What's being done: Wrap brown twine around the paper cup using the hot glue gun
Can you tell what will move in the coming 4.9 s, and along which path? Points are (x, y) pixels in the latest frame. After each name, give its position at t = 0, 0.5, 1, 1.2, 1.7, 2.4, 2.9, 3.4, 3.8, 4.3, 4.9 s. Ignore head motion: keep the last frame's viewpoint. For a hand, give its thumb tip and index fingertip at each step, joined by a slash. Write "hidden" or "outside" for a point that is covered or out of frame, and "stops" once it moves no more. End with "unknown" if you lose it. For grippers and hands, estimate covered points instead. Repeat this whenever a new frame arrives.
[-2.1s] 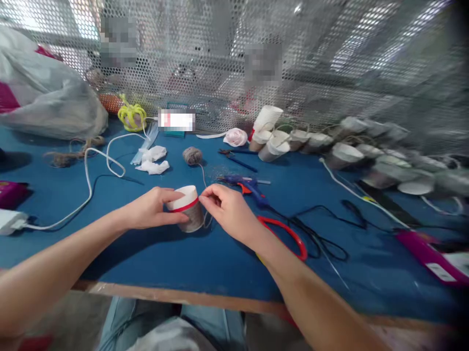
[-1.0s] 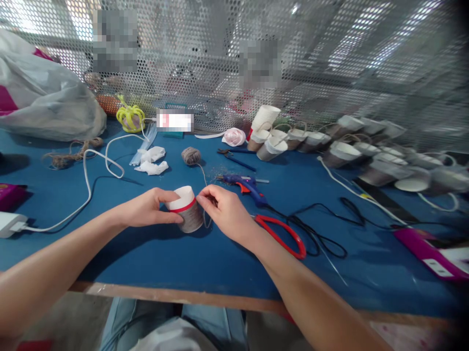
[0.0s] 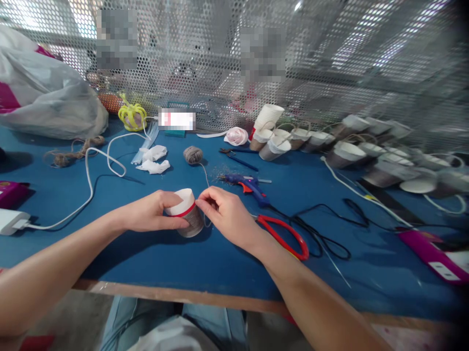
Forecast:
twine-wrapped paper cup with red stripe: (186, 214) (186, 213) (185, 190) (185, 186) (189, 186) (189, 197) (189, 199) (183, 192) stops
blue hot glue gun: (248, 184) (248, 184) (248, 184) (248, 184) (248, 184) (246, 179) (249, 162) (231, 199) (226, 201) (224, 207) (228, 201)
strand of brown twine: (198, 201) (198, 200) (202, 199) (198, 207) (203, 218) (204, 224) stops
left hand: (188, 224)/(185, 225) (187, 222)/(183, 223) (186, 204)/(189, 201) (187, 198)/(189, 195) (191, 204)/(192, 198) (192, 207)/(188, 211) (193, 212)/(188, 213) (189, 204)/(186, 206) (190, 204)/(188, 198) (189, 204)/(189, 197) (188, 207)/(188, 193)
right hand: (198, 200)/(201, 207) (198, 200)/(200, 206) (202, 196)/(205, 208) (197, 205)/(200, 217) (196, 201)/(202, 202) (249, 183)/(250, 183) (241, 177)/(241, 173) (221, 210)/(224, 217) (221, 209)/(215, 205) (220, 216)/(217, 216) (221, 209)/(219, 213)

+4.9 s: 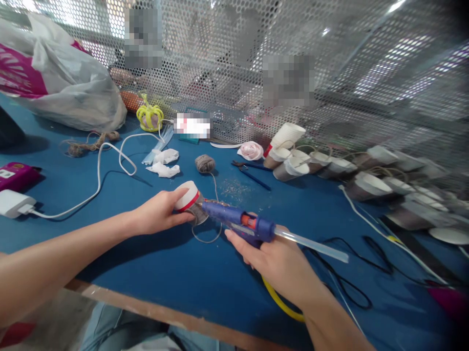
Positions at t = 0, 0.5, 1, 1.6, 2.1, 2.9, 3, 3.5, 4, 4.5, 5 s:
blue hot glue gun: (242, 222) (243, 222) (234, 227) (246, 217) (247, 215) (247, 212) (247, 211) (243, 219) (245, 217) (265, 196) (261, 195)
right hand: (231, 228)/(228, 231) (230, 229)/(226, 232) (226, 233)/(228, 237) (230, 228)/(241, 245) (231, 224)/(240, 243) (232, 220)/(238, 238) (232, 221)/(238, 239) (230, 228)/(237, 245) (230, 228)/(240, 247) (246, 205)/(253, 214) (257, 195)/(261, 207)

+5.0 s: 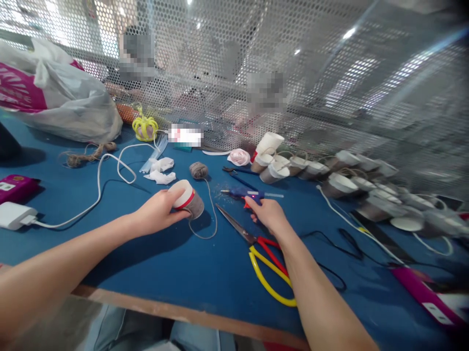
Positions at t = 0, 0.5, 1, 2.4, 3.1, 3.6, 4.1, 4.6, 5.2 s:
twine-wrapped paper cup with red stripe: (188, 199) (187, 195) (195, 215) (201, 229) (204, 227) (200, 216) (200, 216) (198, 208) (196, 204)
strand of brown twine: (208, 238) (196, 223) (215, 210) (212, 213) (212, 201) (210, 195) (209, 196) (208, 214) (207, 218)
left hand: (188, 213)/(188, 202) (191, 207)/(189, 196) (196, 229)/(192, 221) (199, 245)/(200, 236) (197, 244)/(203, 230) (198, 229)/(200, 220) (196, 223)/(199, 220) (192, 215)/(194, 215) (190, 216)/(193, 215)
right hand: (246, 197)/(251, 208) (188, 224)/(188, 219) (219, 209)/(218, 215) (212, 213)/(212, 221) (221, 203)/(207, 205) (194, 231)/(204, 197) (193, 232)/(202, 199) (207, 217)/(211, 210) (210, 219)/(213, 224)

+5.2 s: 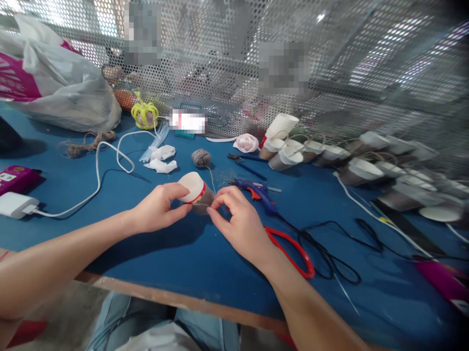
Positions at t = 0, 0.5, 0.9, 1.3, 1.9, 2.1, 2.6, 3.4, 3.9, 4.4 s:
twine-wrapped paper cup with red stripe: (196, 193) (191, 181) (199, 199) (195, 199) stops
blue hot glue gun: (256, 190) (256, 190) (256, 189) (270, 178) (247, 208) (243, 212) (243, 212) (244, 212) (239, 215) (241, 215)
strand of brown twine: (208, 207) (204, 221) (204, 229) stops
left hand: (189, 205)/(193, 205) (187, 193)/(186, 193) (195, 209)/(196, 210) (192, 208)/(194, 210) (193, 203)/(201, 200) stops
right hand: (212, 208)/(214, 213) (205, 224)/(203, 229) (258, 198)/(262, 202) (254, 190)/(256, 187) (234, 216)/(231, 219) (231, 219)/(227, 210) (232, 218)/(230, 225) (233, 217)/(230, 224) (232, 218)/(225, 218) (231, 218)/(228, 222)

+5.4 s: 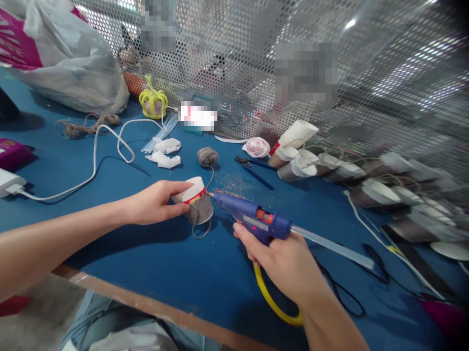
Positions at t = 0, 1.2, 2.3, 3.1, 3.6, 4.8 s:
blue hot glue gun: (255, 216) (243, 229) (257, 215) (258, 217) (256, 220) (272, 204)
right hand: (237, 227)/(243, 246) (231, 231)/(226, 238) (237, 223)/(248, 247) (236, 226)/(247, 248) (235, 231)/(245, 250) (222, 217)/(225, 223)

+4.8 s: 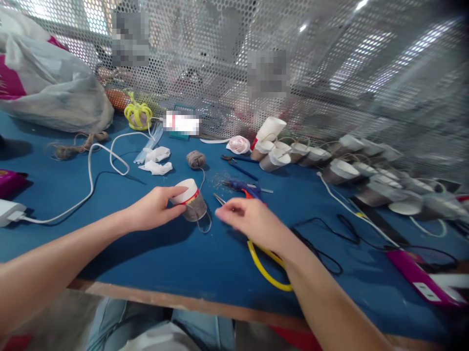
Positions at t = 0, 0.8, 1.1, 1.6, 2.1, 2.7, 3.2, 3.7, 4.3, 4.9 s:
twine-wrapped paper cup with red stripe: (191, 200) (195, 214) (197, 219) (198, 222) (197, 222) (192, 224) (198, 221) (195, 222) (196, 218) (193, 201)
strand of brown twine: (205, 230) (215, 207) (214, 208) (211, 210) (210, 211) (205, 212) (208, 210) (205, 214) stops
left hand: (186, 208)/(195, 199) (191, 219)/(201, 214) (192, 222)/(201, 216) (193, 226)/(203, 220) (191, 226)/(202, 222) (195, 234)/(192, 231) (193, 234)/(196, 232) (200, 230)/(196, 227) (197, 230)/(194, 231) (191, 210)/(195, 213)
right hand: (216, 211)/(220, 216) (219, 206)/(220, 216) (216, 206)/(218, 217) (213, 210)/(214, 221) (211, 211)/(214, 221) (206, 211)/(207, 221) (211, 210)/(211, 218) (207, 214)/(210, 222) (209, 214)/(212, 223) (210, 216)/(209, 219)

